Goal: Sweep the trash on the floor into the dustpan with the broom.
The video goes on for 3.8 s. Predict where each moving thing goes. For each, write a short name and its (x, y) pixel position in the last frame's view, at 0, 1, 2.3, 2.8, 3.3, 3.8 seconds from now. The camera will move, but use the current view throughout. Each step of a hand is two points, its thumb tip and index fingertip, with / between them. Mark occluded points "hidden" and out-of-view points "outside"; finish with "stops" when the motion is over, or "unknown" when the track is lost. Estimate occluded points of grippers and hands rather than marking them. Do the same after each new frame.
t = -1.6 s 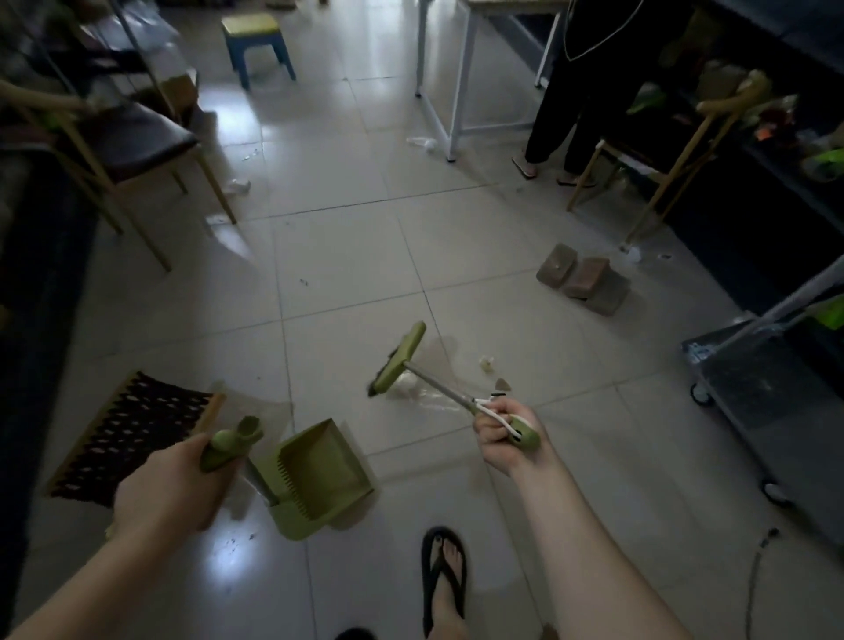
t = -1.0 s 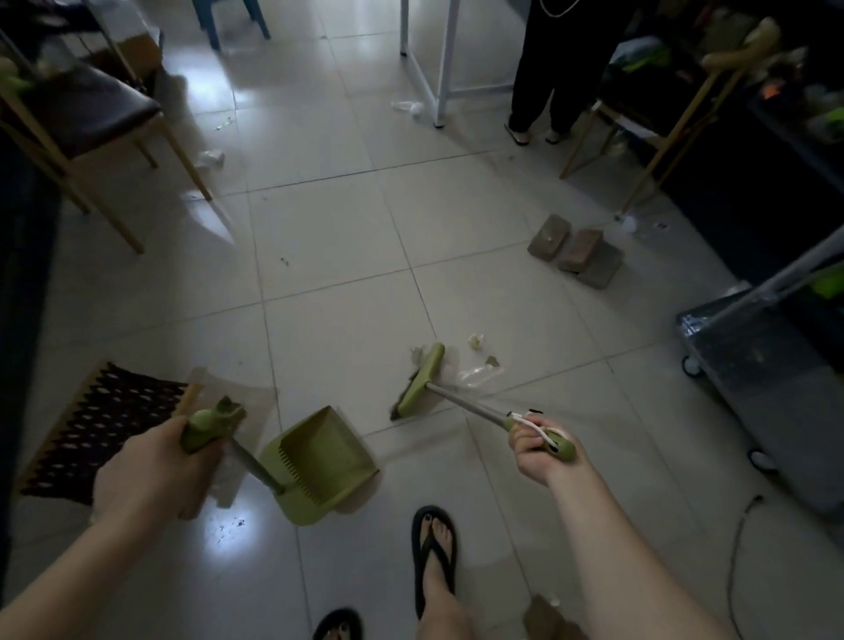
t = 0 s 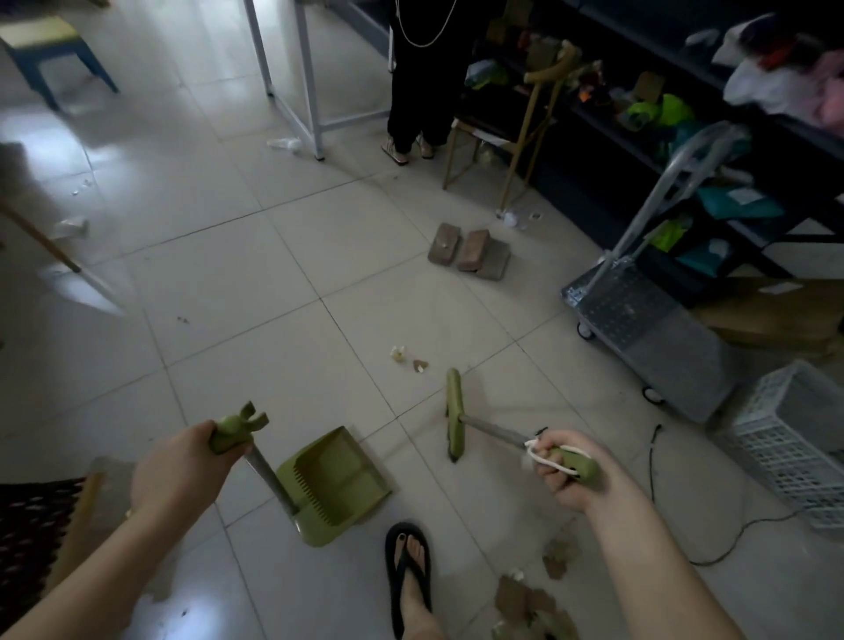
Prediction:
green broom: (464, 418) (445, 375) (642, 525) outside outside outside
green long-handled dustpan: (328, 486) (339, 422) (445, 603) outside outside outside
left hand: (251, 433)/(224, 448) (283, 399)/(259, 411) (377, 588)/(342, 592) outside outside outside
right hand: (532, 451)/(536, 440) (537, 434)/(524, 424) outside/(742, 634) outside outside outside

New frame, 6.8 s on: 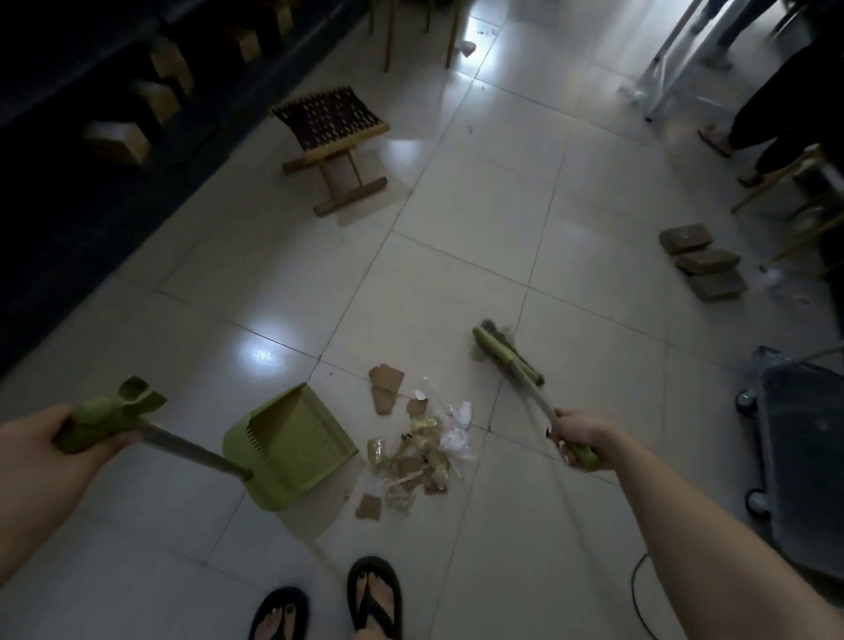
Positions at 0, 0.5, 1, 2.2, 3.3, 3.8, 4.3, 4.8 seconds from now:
green broom: (520, 371) (452, 432) (516, 507) (415, 591) outside (380, 483) (335, 474) outside
green long-handled dustpan: hidden (215, 515) (217, 609) outside outside outside outside outside
pile of cardboard and plastic scraps: (417, 449) (417, 449) (417, 449) (380, 478) (274, 588) (221, 617) (225, 571) (225, 570)
right hand: (560, 441)/(542, 431) (582, 538)/(564, 493) (572, 602)/(573, 610) outside outside (471, 523)/(467, 532) (404, 530)/(389, 533) outside

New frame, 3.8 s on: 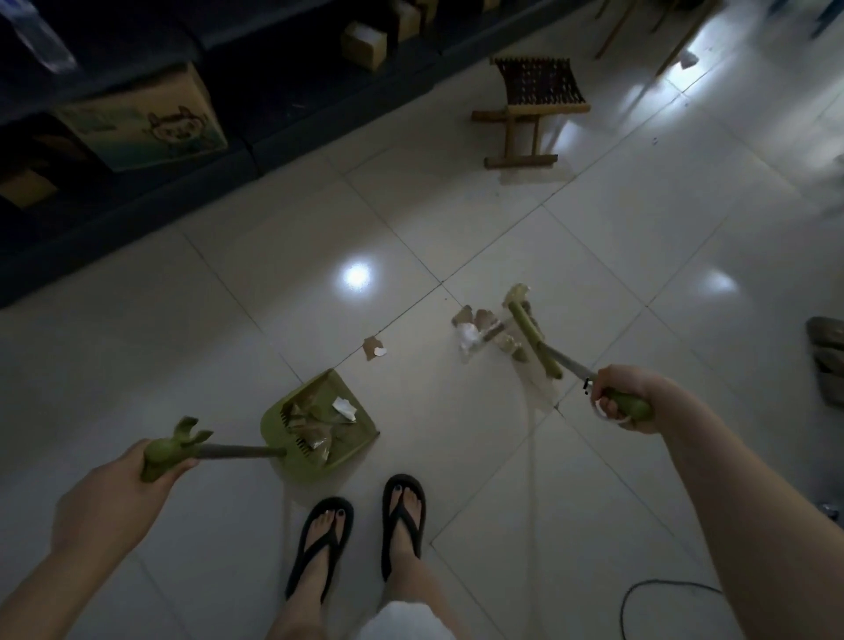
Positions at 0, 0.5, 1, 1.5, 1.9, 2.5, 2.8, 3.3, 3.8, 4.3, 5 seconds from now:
green broom: (543, 347) (503, 333) (365, 385) (343, 384) (397, 375) (309, 434) (268, 446) (321, 369) (315, 355) (328, 381) (207, 474)
green long-handled dustpan: (314, 425) (328, 389) (306, 389) (279, 407) (254, 431) (244, 434) (237, 442) (197, 459) (182, 455) (184, 460) (166, 469)
pile of cardboard and plastic scraps: (323, 422) (333, 396) (335, 394) (336, 394) (317, 412) (320, 415) (311, 416) (289, 426) (272, 427) stops
left hand: (186, 458)/(162, 462) (203, 401)/(175, 404) (222, 381)/(198, 382) (195, 400)/(175, 405) (155, 445)/(132, 452) (166, 432)/(147, 436) (163, 424)/(143, 428) (87, 478)/(67, 491) (55, 483)/(24, 492) (50, 493)/(28, 498) (58, 482)/(31, 492)
right hand: (602, 401)/(602, 401) (538, 391)/(528, 387) (452, 479)/(425, 440) (479, 449)/(448, 424) (477, 454)/(468, 426) (378, 546)/(366, 530) (406, 488)/(397, 478) (408, 424)/(400, 417) (403, 428)/(387, 397) (471, 457)/(442, 426) (269, 572)/(258, 544)

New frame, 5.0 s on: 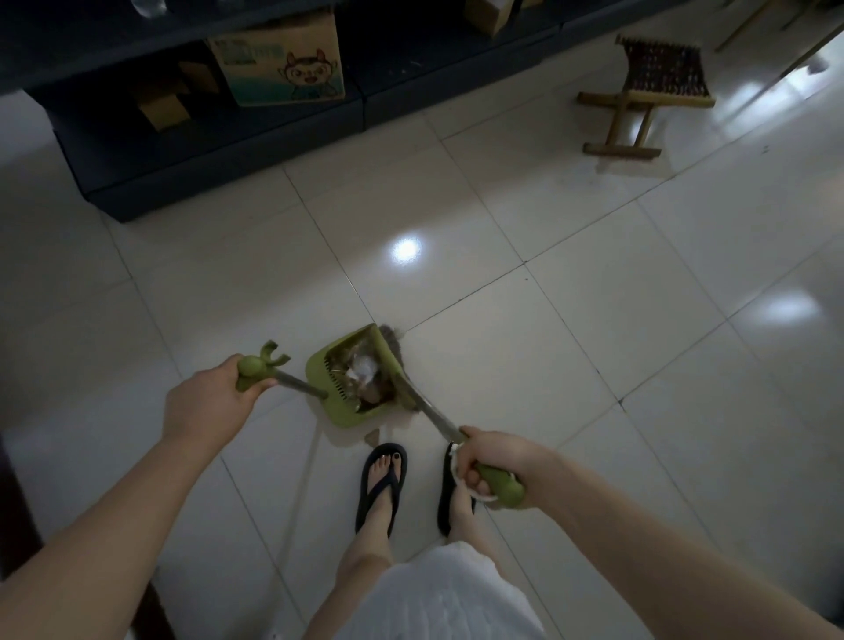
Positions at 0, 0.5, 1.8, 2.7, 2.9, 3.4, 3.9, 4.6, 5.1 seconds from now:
green broom: (406, 387) (402, 382) (432, 483) (395, 564) (381, 607) outside outside outside outside
green long-handled dustpan: (351, 379) (341, 400) outside outside outside outside outside outside outside
pile of cardboard and plastic scraps: (365, 373) (355, 392) outside outside outside outside outside outside outside
left hand: (276, 372)/(248, 377) (252, 396)/(227, 398) outside outside outside outside outside outside outside
right hand: (466, 476)/(449, 453) (530, 450)/(499, 410) (514, 503)/(503, 499) (475, 599)/(457, 583) outside/(457, 625) outside outside/(450, 636) outside outside

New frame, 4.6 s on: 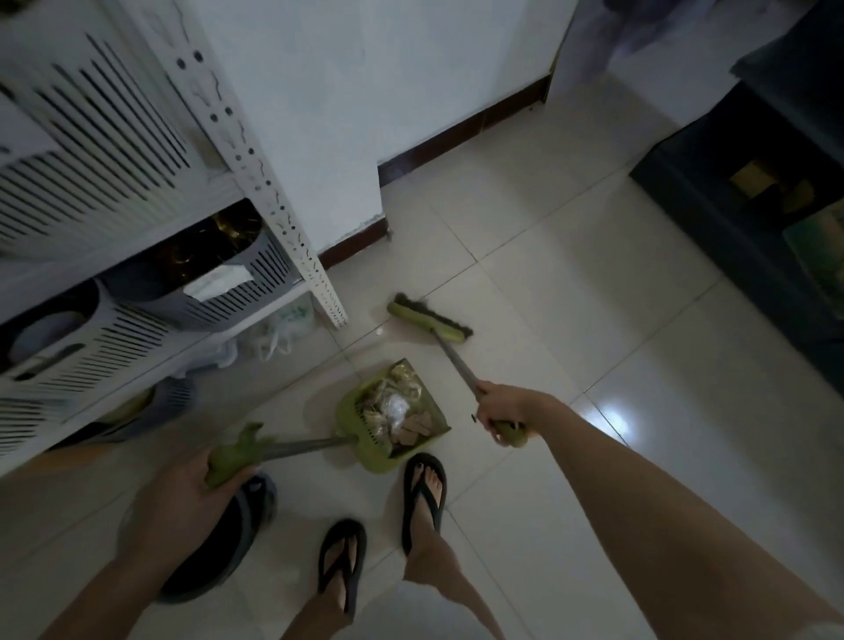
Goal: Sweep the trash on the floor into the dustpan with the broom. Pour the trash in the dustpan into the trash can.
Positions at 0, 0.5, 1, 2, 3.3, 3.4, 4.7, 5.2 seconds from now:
green broom: (438, 335) (358, 465) (263, 500) (389, 452) outside outside outside outside
green long-handled dustpan: (386, 418) (312, 560) outside outside outside outside outside outside
pile of cardboard and plastic scraps: (397, 412) (321, 554) (276, 639) outside outside outside hidden hidden
left hand: (255, 467)/(236, 484) (181, 596)/(143, 629) outside outside outside outside unknown
right hand: (488, 429)/(469, 403) (480, 558)/(446, 529) (390, 573)/(380, 530) (466, 536)/(468, 530) outside outside outside outside

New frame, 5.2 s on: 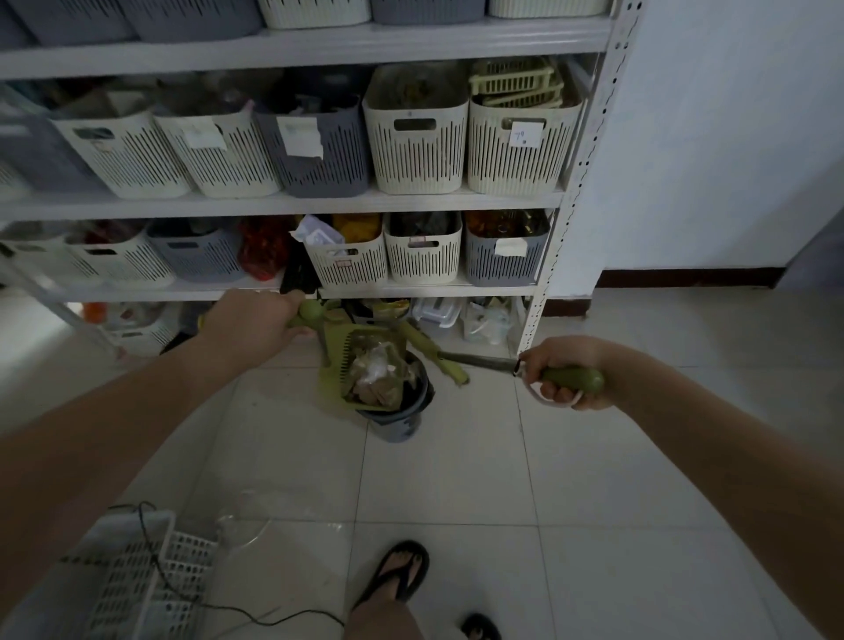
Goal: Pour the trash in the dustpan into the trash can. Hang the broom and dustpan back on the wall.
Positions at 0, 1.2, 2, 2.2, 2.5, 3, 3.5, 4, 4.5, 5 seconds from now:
green broom: (442, 355) (459, 382) (455, 391) (453, 395) (446, 395) (400, 382) (445, 384) (532, 432) (599, 456) (688, 429)
green long-handled dustpan: (360, 367) (364, 357) (376, 342) (376, 333) (376, 353) (365, 367) (383, 382) (457, 430) (523, 458) (573, 450)
pile of cardboard and plastic scraps: (376, 371) (386, 399) (410, 422) (410, 422) hidden hidden hidden hidden hidden hidden
left hand: (300, 337)/(278, 316) (300, 352)/(328, 334) (294, 321)/(315, 314) (304, 308)/(312, 293) (272, 322)/(279, 300) (290, 329)/(272, 311) (326, 285)/(294, 264) (522, 334)/(471, 310) (640, 363)/(550, 338) (688, 302)/(606, 313)
right hand: (532, 382)/(528, 377) (559, 407)/(549, 401) (568, 406)/(578, 405) (566, 400)/(584, 400) (572, 397)/(586, 390) (567, 370)/(581, 363) (568, 333)/(572, 318) (585, 292)/(592, 279) (656, 270)/(693, 274) (763, 220)/(776, 230)

